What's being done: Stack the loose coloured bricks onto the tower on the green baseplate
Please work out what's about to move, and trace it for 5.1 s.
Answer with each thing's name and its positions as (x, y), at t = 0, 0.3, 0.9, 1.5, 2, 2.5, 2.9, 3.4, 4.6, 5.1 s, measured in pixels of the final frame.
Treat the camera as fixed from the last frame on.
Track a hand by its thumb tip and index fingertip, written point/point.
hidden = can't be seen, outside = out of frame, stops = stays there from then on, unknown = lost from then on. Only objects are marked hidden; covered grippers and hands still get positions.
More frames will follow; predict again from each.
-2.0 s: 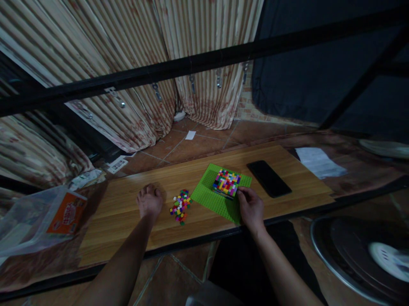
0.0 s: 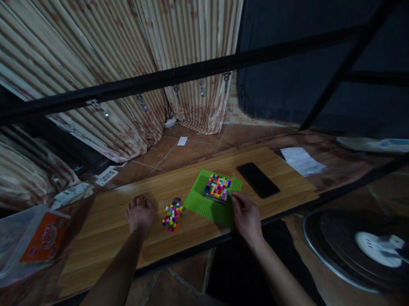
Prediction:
right hand: (233, 197)/(229, 194) (230, 189)/(229, 187) (230, 189)/(227, 187) (227, 188)/(230, 185) (226, 187)/(231, 186) (225, 187)/(230, 187) (228, 211)/(230, 201) (231, 217)/(226, 208) (236, 214)/(224, 201) (236, 212)/(222, 200)

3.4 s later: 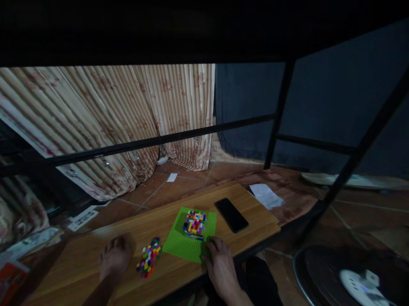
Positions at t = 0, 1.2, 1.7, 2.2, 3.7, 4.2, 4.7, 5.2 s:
right hand: (207, 256)/(203, 246) (214, 254)/(203, 240) (214, 251)/(202, 238) (215, 242)/(206, 232) (222, 216)/(235, 209) (226, 213)/(232, 211) (234, 216)/(234, 212) (242, 207)/(241, 210)

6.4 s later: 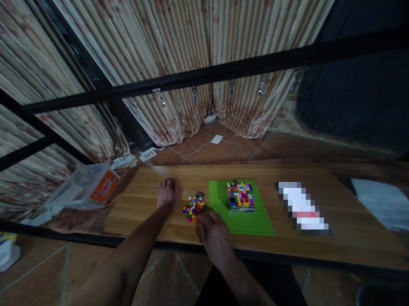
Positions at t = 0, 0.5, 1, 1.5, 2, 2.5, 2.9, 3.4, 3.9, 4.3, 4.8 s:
small orange brick: hidden hidden (246, 221) (240, 228) (236, 233) (237, 229) (245, 223) (246, 221) (245, 222) (243, 222) (259, 197)
right hand: (202, 223)/(196, 222) (200, 219)/(196, 222) (243, 222)/(243, 227) (239, 229)/(236, 233) (237, 237)/(232, 237) (238, 233)/(233, 233) (245, 224)/(241, 224) (245, 224)/(244, 222) (244, 224)/(243, 223) (243, 224)/(241, 223) (260, 200)/(259, 199)

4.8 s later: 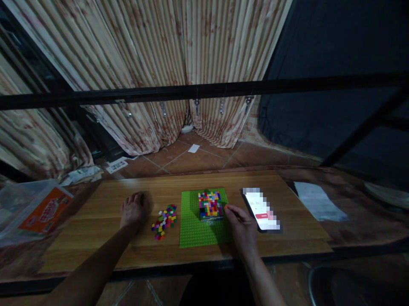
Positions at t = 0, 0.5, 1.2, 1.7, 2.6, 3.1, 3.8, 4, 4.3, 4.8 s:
small orange brick: (226, 207) (217, 202) (216, 202) (216, 201) hidden hidden hidden hidden hidden hidden
right hand: (226, 209)/(226, 208) (217, 205)/(218, 203) (215, 203)/(218, 200) (215, 203)/(218, 201) (221, 212)/(220, 205) (221, 212)/(220, 205) (221, 214)/(220, 206) (221, 214)/(220, 207) (224, 216)/(225, 208) (180, 234)/(176, 232)

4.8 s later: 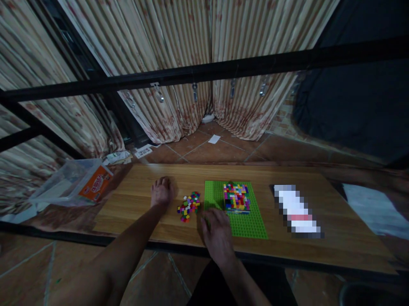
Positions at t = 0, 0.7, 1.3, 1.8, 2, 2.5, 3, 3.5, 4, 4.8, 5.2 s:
small purple brick: hidden hidden hidden (215, 219) (248, 202) (247, 195) (247, 190) (247, 193) (249, 197) hidden hidden
right hand: (205, 219)/(201, 216) (197, 210)/(194, 210) (197, 209)/(194, 212) (219, 222)/(212, 220) (253, 209)/(247, 206) (247, 195)/(246, 197) (245, 194)/(249, 192) (247, 194)/(248, 195) (248, 195)/(247, 196) stops

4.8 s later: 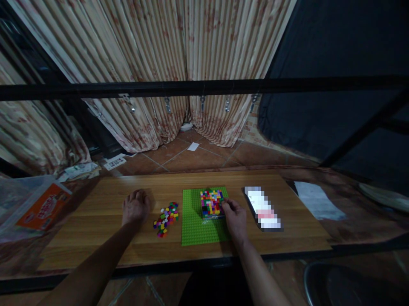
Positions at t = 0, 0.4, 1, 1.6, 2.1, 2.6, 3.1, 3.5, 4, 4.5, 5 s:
right hand: (223, 202)/(221, 202) (223, 202)/(220, 203) (217, 200)/(218, 204) (218, 201)/(219, 202) (218, 201)/(220, 202) (221, 204)/(223, 202) (182, 223)/(177, 222) (178, 221)/(177, 221) stops

